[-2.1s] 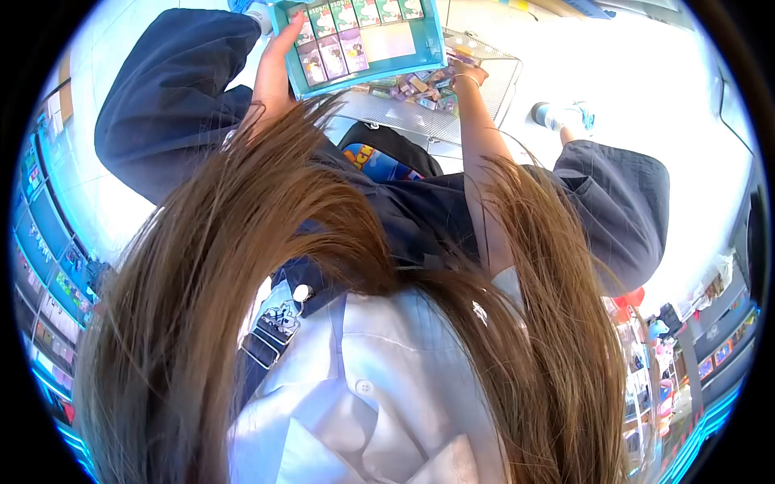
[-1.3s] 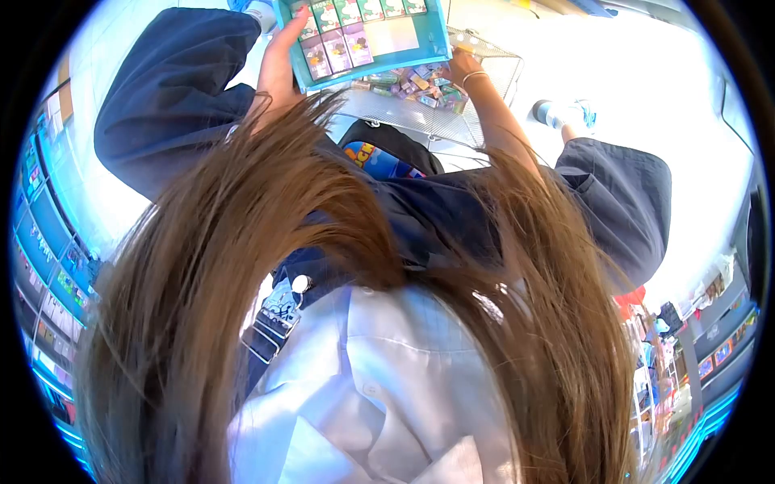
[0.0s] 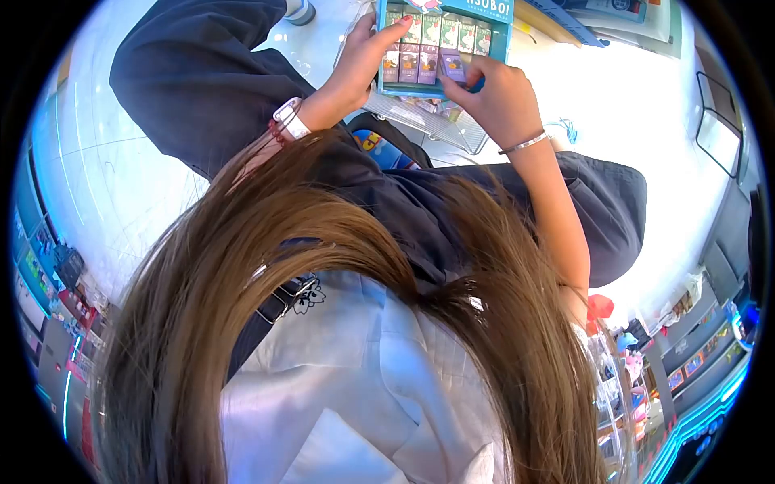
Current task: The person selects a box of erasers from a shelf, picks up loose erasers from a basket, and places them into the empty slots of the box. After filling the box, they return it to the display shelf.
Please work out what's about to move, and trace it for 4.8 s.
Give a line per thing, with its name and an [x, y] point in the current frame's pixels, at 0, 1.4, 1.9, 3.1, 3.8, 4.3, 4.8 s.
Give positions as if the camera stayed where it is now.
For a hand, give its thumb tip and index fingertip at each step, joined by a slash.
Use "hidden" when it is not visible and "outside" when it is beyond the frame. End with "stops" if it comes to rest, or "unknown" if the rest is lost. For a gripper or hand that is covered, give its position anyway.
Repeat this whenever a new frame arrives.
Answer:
blue eraser display box: [443, 44] [443, 57] [441, 54] outside [397, 18] outside outside
small purple eraser: [453, 67] [446, 77] [444, 76] [414, 13] [416, 33] [377, 1] outside
left hand: [401, 24]/[404, 16] [408, 30]/[410, 28] [406, 27]/[407, 25] outside outside outside outside
right hand: [447, 81]/[477, 87] [621, 418]/[479, 379] [520, 234]/[512, 199] [356, 138]/[334, 101] [175, 423]/[143, 422] [237, 434]/[203, 426] [358, 135]/[347, 137]

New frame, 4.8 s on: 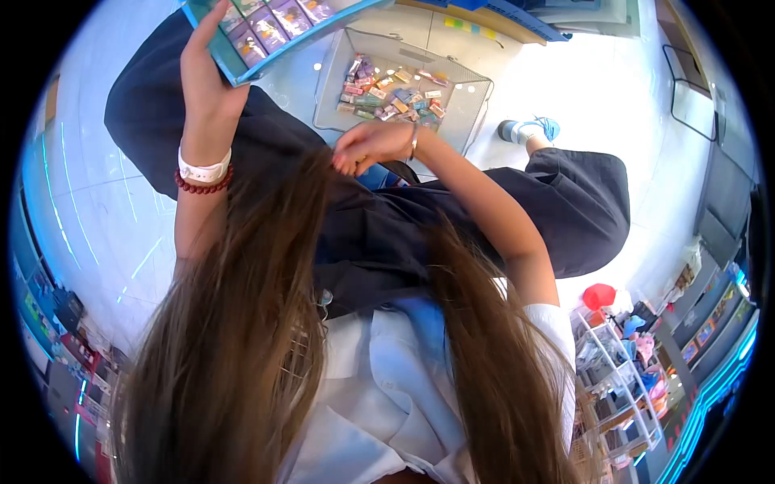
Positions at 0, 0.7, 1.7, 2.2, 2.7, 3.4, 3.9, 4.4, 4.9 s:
blue eraser display box: [276, 18] outside [341, 28] [399, 65] [407, 78] stops
small purple eraser: [316, 8] outside [353, 42] [405, 83] [410, 98] [410, 100] [410, 98] [417, 106] [417, 100]
small purple eraser: hidden hidden [439, 106] [435, 87] [428, 95] [427, 98] [426, 96] [429, 100] [434, 103]
left hand: [220, 5]/outside [260, 52]/outside [289, 24]/[304, 7] [358, 43]/[361, 38] [370, 53]/[370, 48] [371, 55]/[374, 51] [374, 54]/[371, 49] [381, 59]/[380, 50] [375, 56]/[376, 51]
right hand: [342, 158]/[332, 161] [352, 84]/[354, 76] [454, 85]/[456, 82] [454, 83]/[450, 65] [439, 87]/[439, 82] [436, 95]/[441, 83] [426, 98]/[432, 79] [428, 94]/[441, 85] [434, 101]/[446, 84]

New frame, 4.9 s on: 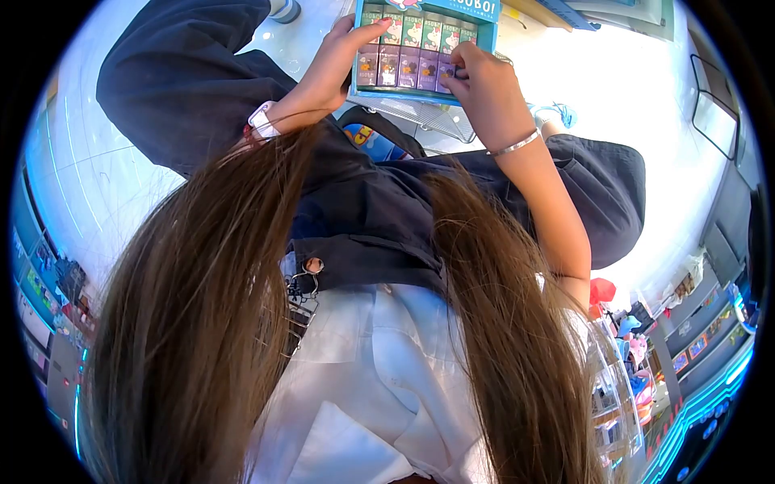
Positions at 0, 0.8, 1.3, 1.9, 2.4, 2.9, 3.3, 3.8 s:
blue eraser display box: [424, 51] [355, 2] [376, 5] [379, 2] [391, 17] [408, 25] [411, 30] [420, 41]
small purple eraser: [427, 71] [376, 6] [393, 13] [395, 11] [399, 38] [414, 46] [416, 52] [422, 64]
small purple eraser: [446, 76] [399, 1] [415, 10] [415, 10] [418, 38] [433, 48] [432, 53] [437, 66]
small purple eraser: hidden hidden hidden [407, 70] [504, 73] [497, 50] [473, 56] [460, 68]
left hand: [384, 22]/[386, 18] outside outside outside outside outside [377, 8]/[372, 3] [391, 22]/[384, 14]
right hand: [447, 74]/[460, 57] [451, 78]/[453, 79] [425, 74]/[427, 71] [410, 81]/[408, 79] [496, 96]/[498, 75] [484, 61]/[487, 39] [460, 57]/[483, 46] [452, 67]/[468, 56]

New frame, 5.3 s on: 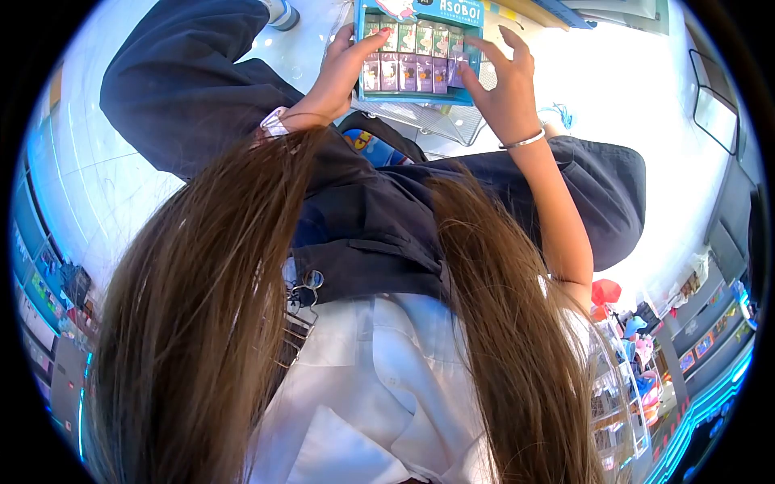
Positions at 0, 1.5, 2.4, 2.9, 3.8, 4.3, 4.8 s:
blue eraser display box: [418, 52] [419, 49] [430, 50] [429, 52] [420, 56] [431, 62] [430, 66]
small purple eraser: [424, 75] [431, 68] [433, 70] [429, 72] [423, 80] [437, 88] [433, 92]
small purple eraser: [440, 76] [449, 68] [452, 71] [446, 74] [439, 81] [454, 90] [451, 94]
left hand: [385, 32]/[384, 28] [372, 28]/[382, 24] [382, 34]/[389, 16] [387, 32]/[390, 11] [383, 36]/[386, 26] [379, 37]/[394, 32] [381, 39]/[393, 32]
right hand: [470, 62]/[473, 39] [461, 64]/[492, 27] [466, 76]/[470, 57] [463, 72]/[473, 55] [452, 77]/[459, 65] [472, 86]/[472, 77] [461, 88]/[471, 82]

